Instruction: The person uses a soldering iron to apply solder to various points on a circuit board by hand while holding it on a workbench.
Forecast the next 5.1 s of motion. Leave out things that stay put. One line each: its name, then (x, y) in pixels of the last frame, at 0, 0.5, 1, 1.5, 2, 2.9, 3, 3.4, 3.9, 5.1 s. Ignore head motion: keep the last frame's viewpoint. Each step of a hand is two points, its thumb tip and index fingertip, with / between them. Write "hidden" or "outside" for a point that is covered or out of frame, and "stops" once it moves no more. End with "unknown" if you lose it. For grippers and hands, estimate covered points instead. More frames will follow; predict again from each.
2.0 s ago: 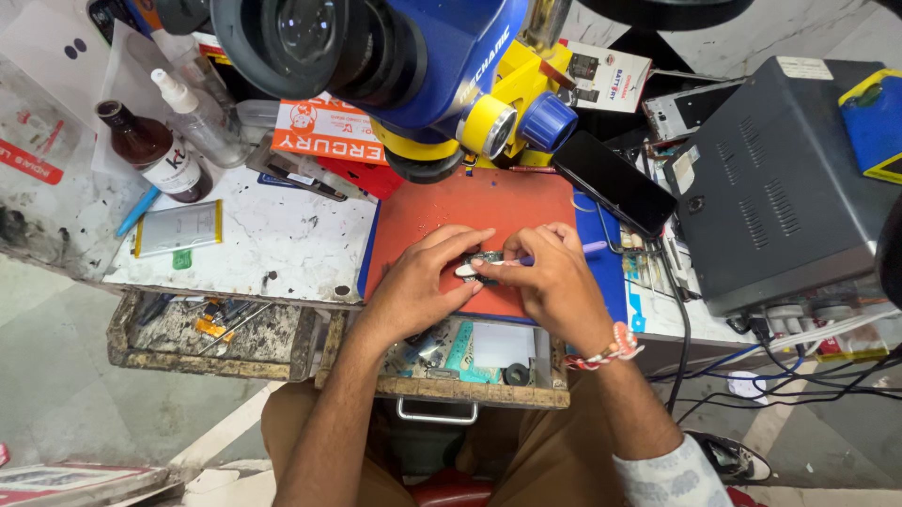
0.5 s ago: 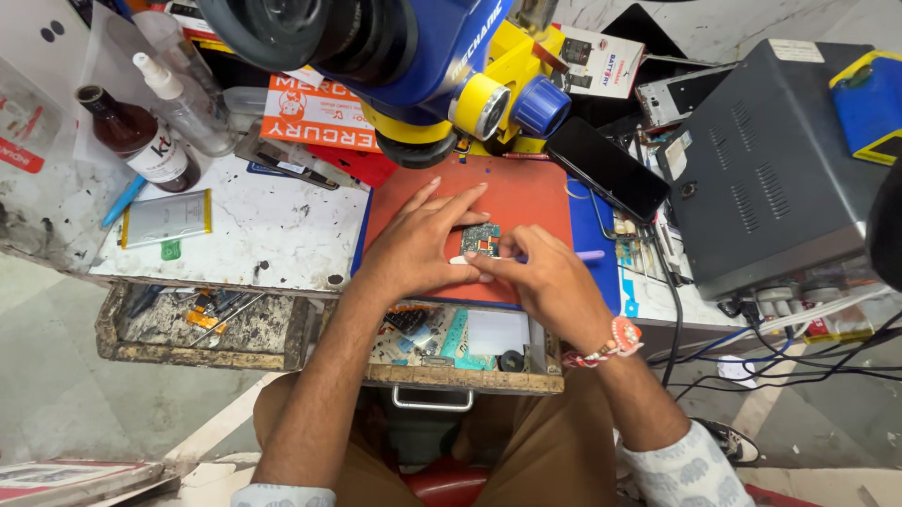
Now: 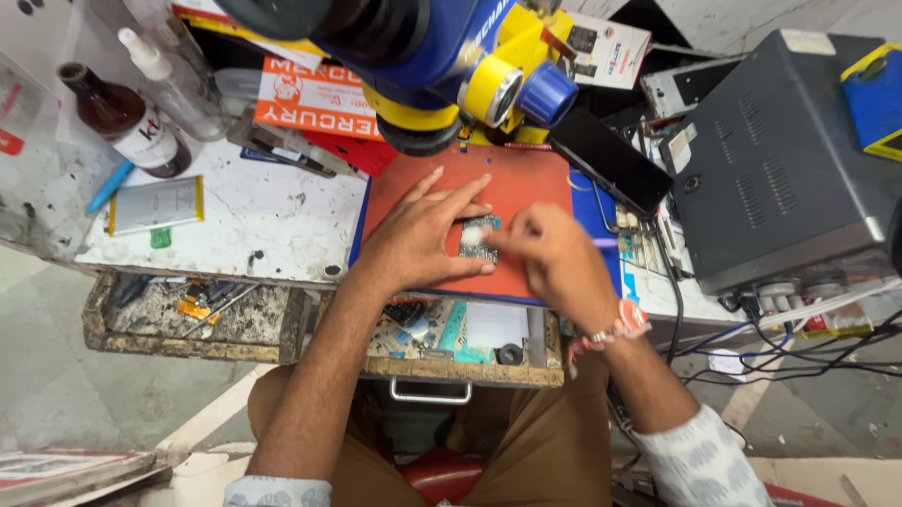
small circuit board: (479, 239) (478, 241) (481, 242) (476, 242) (476, 242) (479, 249) (477, 249) (472, 254) stops
purple and white toothbrush: (540, 239) (538, 251) (546, 256) (541, 252) (537, 260) (550, 272) (545, 279) (527, 303) (497, 332) (501, 340)
left hand: (487, 278)/(486, 176) (487, 277)/(486, 177) (479, 267)/(491, 184) (476, 269)/(487, 193) (478, 265)/(487, 188) (486, 288)/(483, 222) (486, 289)/(477, 226) (476, 279)/(487, 238) (478, 282)/(482, 240) (477, 285)/(481, 243)
right hand: (519, 255)/(484, 239) (528, 262)/(480, 251) (540, 271)/(494, 254) (536, 269)/(489, 247) (525, 273)/(482, 260) (544, 277)/(509, 243) (549, 292)/(510, 246) (539, 312)/(505, 247) (494, 328)/(498, 261) (491, 341)/(497, 252)

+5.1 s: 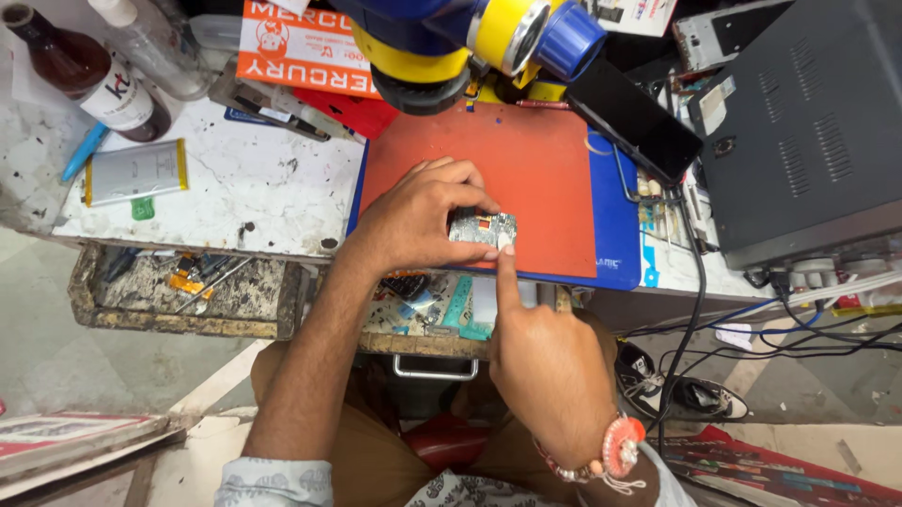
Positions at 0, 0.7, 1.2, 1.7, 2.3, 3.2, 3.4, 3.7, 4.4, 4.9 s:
purple and white toothbrush: (510, 317) (506, 294) (518, 305) (517, 312) (516, 296) (526, 309) (522, 307) (521, 306) (520, 292) (527, 297)
right hand: (500, 318)/(507, 222) (486, 313)/(500, 233) (518, 322)/(520, 247) (528, 330)/(513, 242) (529, 316)/(518, 235) (521, 318)/(512, 245) (524, 321)/(505, 244) (517, 321)/(505, 251) (530, 310)/(512, 231) (519, 312)/(503, 237)

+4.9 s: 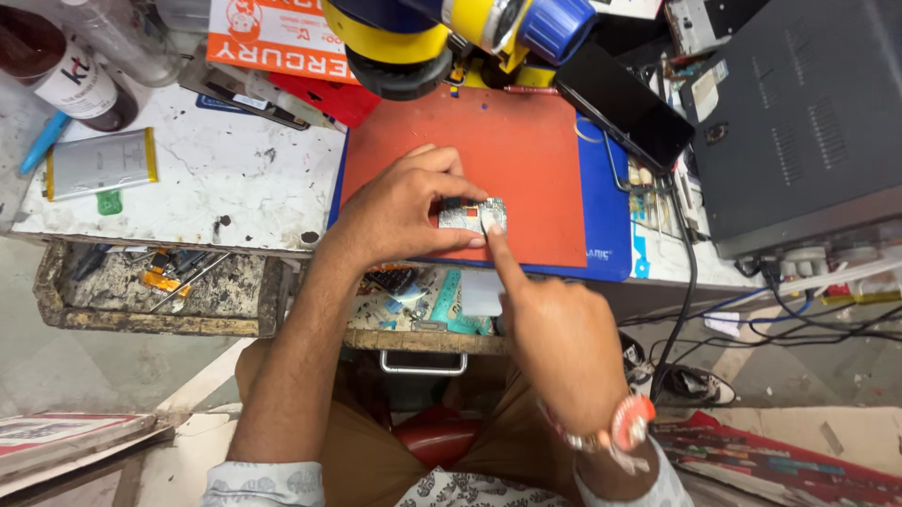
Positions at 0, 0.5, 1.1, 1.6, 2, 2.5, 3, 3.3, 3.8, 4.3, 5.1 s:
small circuit board: (472, 215) (464, 224) (472, 210) (463, 219) (463, 217) (461, 215) (460, 215) (459, 212) (467, 204) (464, 179) (462, 196)
purple and white toothbrush: (520, 289) (519, 281) (543, 290) (547, 221) (553, 201) (545, 205) (546, 205) (548, 204) (558, 197) (544, 177) (543, 184)
left hand: (473, 246)/(481, 203) (473, 248)/(480, 205) (476, 236)/(487, 190) (472, 243)/(475, 201) (469, 241)/(473, 200) (467, 240)/(472, 199) (467, 238)/(468, 198) (466, 236)/(468, 195) (466, 228)/(468, 192) (488, 208)/(487, 157) (466, 220)/(462, 186)
right hand: (511, 305)/(495, 228) (512, 288)/(508, 219) (541, 292)/(522, 215) (523, 237)/(481, 209) (532, 216)/(488, 207) (521, 215)/(483, 211) (519, 225)/(485, 208) (513, 221)/(484, 218) (520, 209)/(493, 197) (513, 184)/(487, 174) (516, 197)/(487, 192)

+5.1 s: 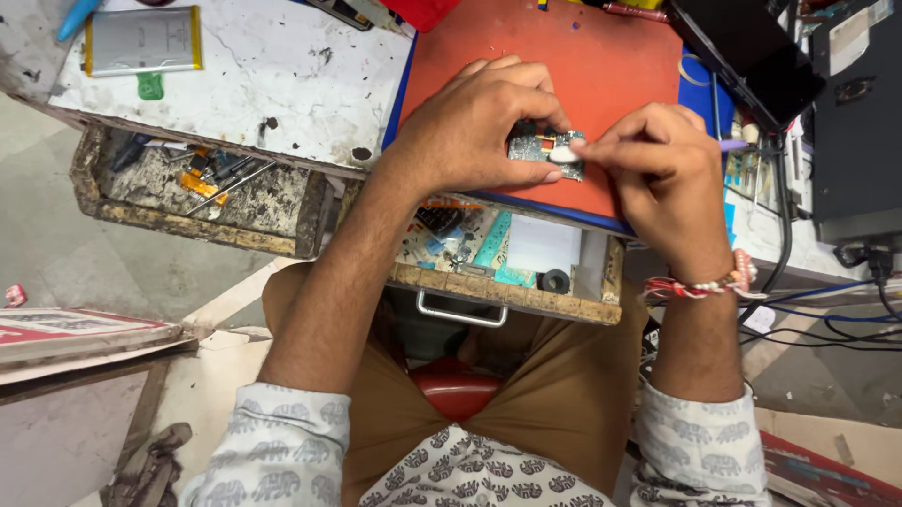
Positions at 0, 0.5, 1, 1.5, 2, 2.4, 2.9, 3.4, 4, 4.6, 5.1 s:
small circuit board: (547, 152) (549, 162) (538, 154) (549, 149) (562, 142) (558, 150) (558, 150) (535, 164) stops
left hand: (547, 180)/(549, 141) (549, 189)/(552, 148) (546, 186)/(545, 141) (554, 187)/(551, 142) (552, 179)/(553, 130) outside/(698, 471) (572, 237)/(602, 188) (524, 188)/(537, 110) (523, 185)/(537, 118) (521, 184)/(548, 118) (539, 143)/(564, 81)
right hand: (609, 161)/(579, 151) (613, 167)/(584, 156) (607, 140)/(587, 140) (619, 135)/(593, 127) (621, 132)/(600, 133) (617, 157)/(589, 145) (603, 170)/(587, 167) (594, 170)/(565, 168) (603, 163)/(570, 163) (603, 162)/(573, 161) (602, 170)/(569, 166)

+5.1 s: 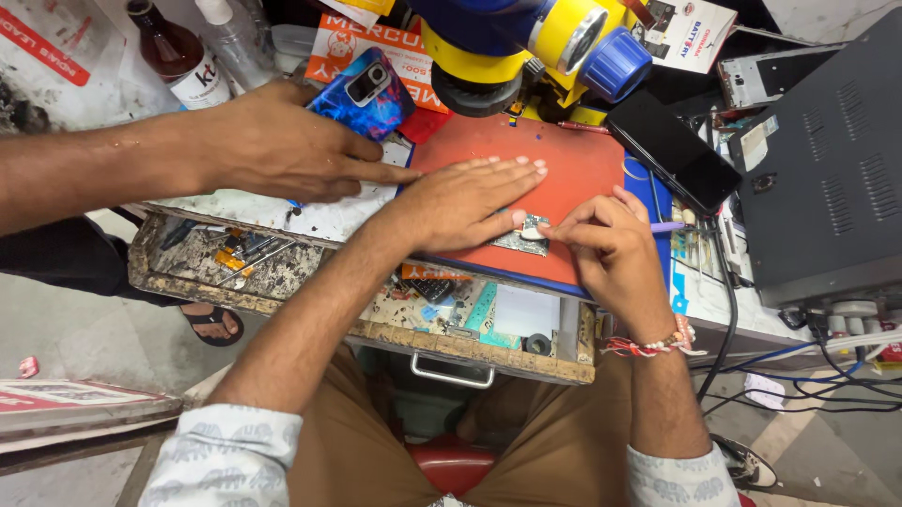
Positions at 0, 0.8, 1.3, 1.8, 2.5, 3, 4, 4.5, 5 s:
left hand: (521, 218)/(540, 172) (509, 159)/(531, 116) (504, 269)/(522, 199) (508, 262)/(517, 218) (510, 261)/(513, 217) (503, 255)/(504, 207) (501, 258)/(502, 233) (500, 260)/(500, 234) (504, 264)/(497, 213)
right hand: (573, 240)/(545, 236) (574, 240)/(546, 235) (576, 244)/(544, 238) (565, 242)/(540, 245) (570, 236)/(547, 236) (571, 243)/(538, 245) (555, 251)/(534, 258) (570, 236)/(551, 237) (577, 238)/(549, 232)

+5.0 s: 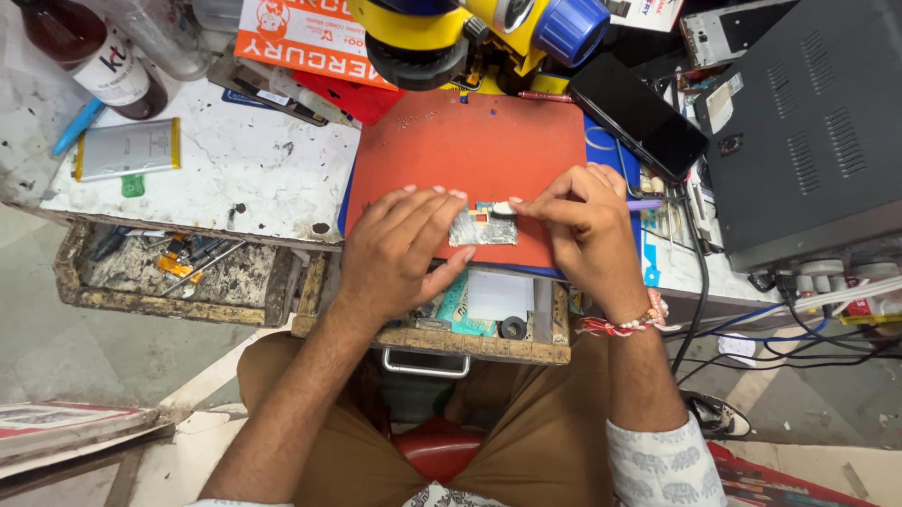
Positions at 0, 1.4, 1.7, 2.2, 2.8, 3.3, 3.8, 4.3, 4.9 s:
purple and white toothbrush: (578, 207) (543, 273) (568, 262) (564, 275) (576, 257) (561, 255) (584, 225) (587, 229) (589, 233)
left hand: (470, 248)/(457, 196) (479, 264)/(448, 232) (482, 261)/(447, 235) (484, 262)/(449, 234) (485, 258)/(449, 235) (485, 258)/(456, 222) (493, 269)/(470, 189) (450, 216)/(394, 137) (489, 159)/(443, 83)
right hand: (543, 213)/(515, 210) (511, 259)/(473, 241) (526, 259)/(497, 231) (525, 267)/(496, 234) (535, 247)/(510, 220) (520, 258)/(488, 241) (540, 210)/(525, 190) (542, 214)/(525, 195) (546, 215)/(527, 196)

